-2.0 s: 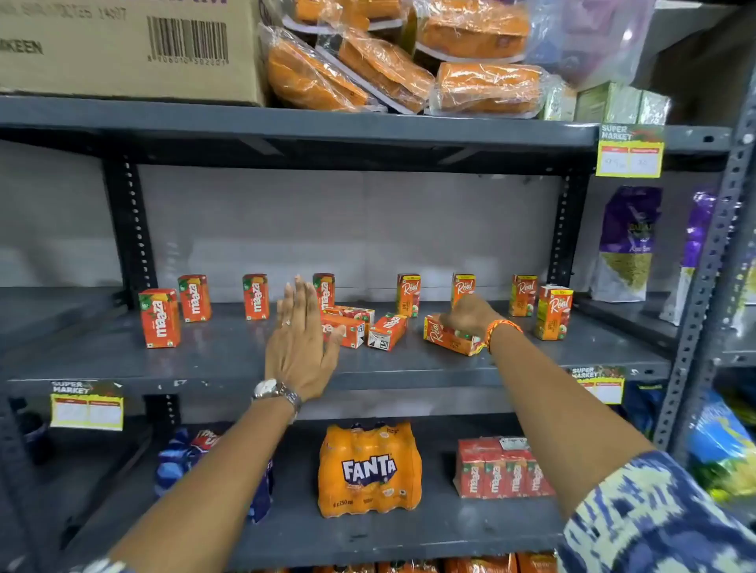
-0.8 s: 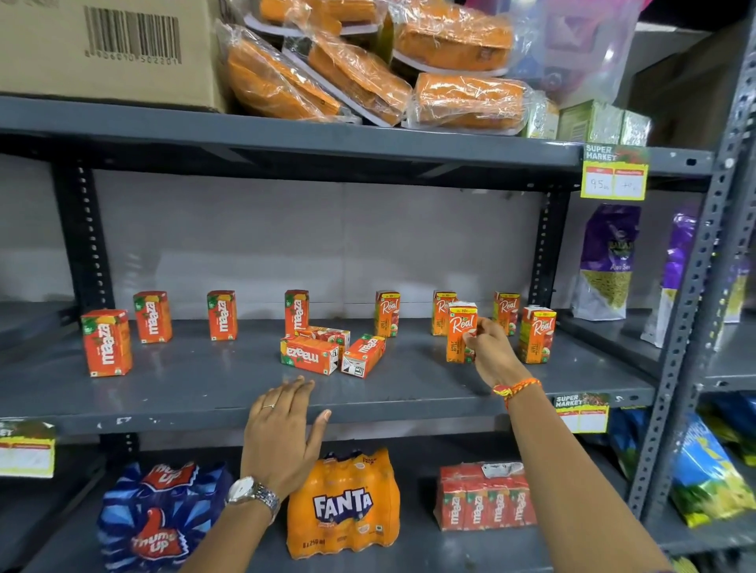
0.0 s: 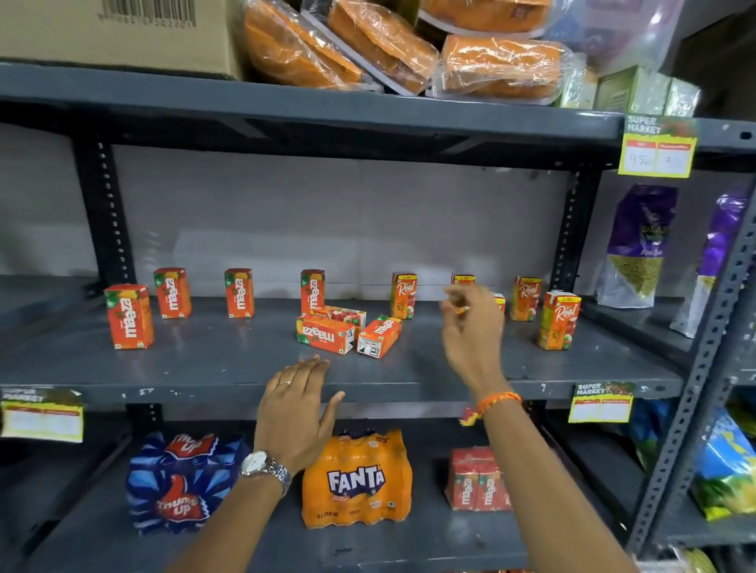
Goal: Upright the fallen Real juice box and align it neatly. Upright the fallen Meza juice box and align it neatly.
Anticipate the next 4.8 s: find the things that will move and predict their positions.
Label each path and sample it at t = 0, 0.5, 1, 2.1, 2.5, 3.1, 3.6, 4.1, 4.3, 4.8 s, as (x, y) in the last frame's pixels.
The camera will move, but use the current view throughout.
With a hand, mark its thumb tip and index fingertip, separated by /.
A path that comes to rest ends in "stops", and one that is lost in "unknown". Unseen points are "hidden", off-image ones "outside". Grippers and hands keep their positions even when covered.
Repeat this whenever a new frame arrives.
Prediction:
red-orange Maaza juice box: (379, 337) (376, 336) (397, 317) (222, 314) stops
red-orange Maaza juice box: (325, 334) (325, 334) (325, 334) (325, 334) (325, 334) (321, 326) (324, 316) (287, 317) stops
left hand: (337, 393)/(321, 371) (339, 395)/(321, 372) (341, 394)/(323, 367) (224, 402)/(218, 370) (226, 402)/(220, 370) (235, 406)/(241, 372) stops
right hand: (445, 303)/(446, 291) (372, 327)/(387, 329) (398, 317)/(411, 289) (221, 322)/(229, 286) (304, 317)/(312, 295) (326, 326)/(332, 320) (326, 320)/(326, 311) (288, 320)/(297, 305) (291, 323)/(301, 309) (333, 325)/(341, 311)

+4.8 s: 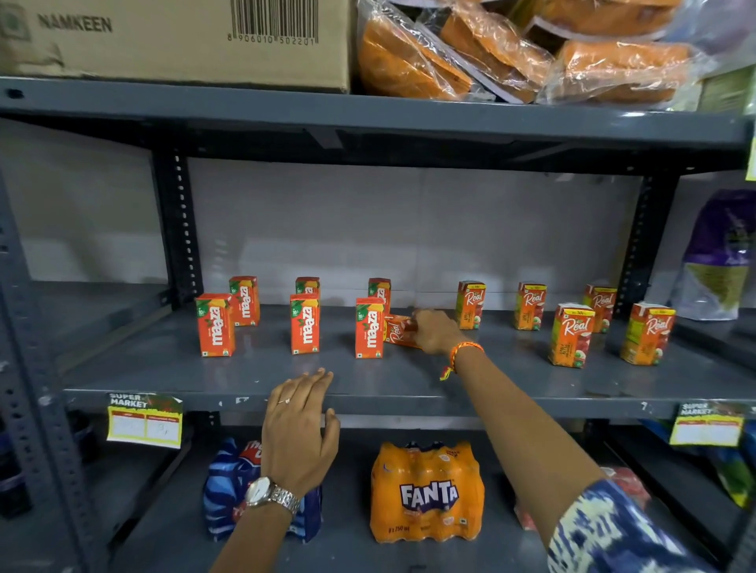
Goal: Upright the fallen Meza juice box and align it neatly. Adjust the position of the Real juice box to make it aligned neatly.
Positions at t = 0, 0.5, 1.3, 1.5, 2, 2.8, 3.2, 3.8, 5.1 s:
orange Real juice box: (405, 331) (439, 314) (490, 330) (491, 332) (491, 330) (491, 330) (491, 330) (496, 330) (497, 331)
left hand: (329, 414)/(327, 382) (366, 408)/(355, 380) (377, 410)/(368, 386) (379, 411)/(366, 386) (418, 417)/(405, 389) (416, 413)/(406, 387) (416, 414)/(407, 389) (446, 408)/(431, 387) (443, 408)/(426, 386)
right hand: (407, 335)/(413, 321) (447, 318)/(441, 315) (492, 335)/(495, 328) (501, 343)/(509, 326) (541, 344)/(584, 339) (542, 345)/(571, 336) (498, 344)/(518, 315) (496, 343)/(498, 320) (627, 345)/(683, 333)

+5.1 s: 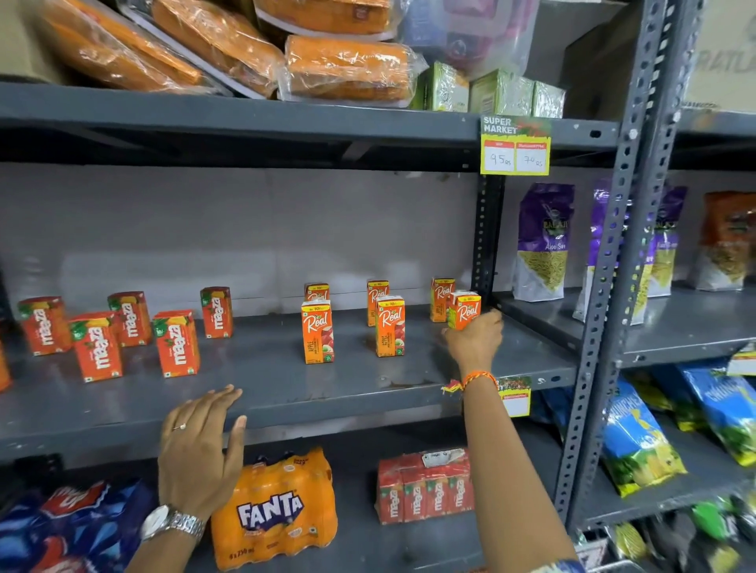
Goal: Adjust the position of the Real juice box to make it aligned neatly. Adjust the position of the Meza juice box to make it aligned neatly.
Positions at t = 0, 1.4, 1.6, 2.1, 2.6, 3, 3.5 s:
red-orange Maaza juice box: (176, 344) (178, 342) (194, 341) (200, 341) stops
orange Real juice box: (464, 317) (445, 323) stops
left hand: (240, 422)/(234, 399) (190, 359)/(181, 344) (202, 358)/(194, 345) (204, 358)/(194, 339) (141, 362)/(86, 353) (126, 361)/(81, 359) (127, 370)/(62, 353)
right hand: (443, 333)/(490, 317) (311, 387)/(315, 378) stops

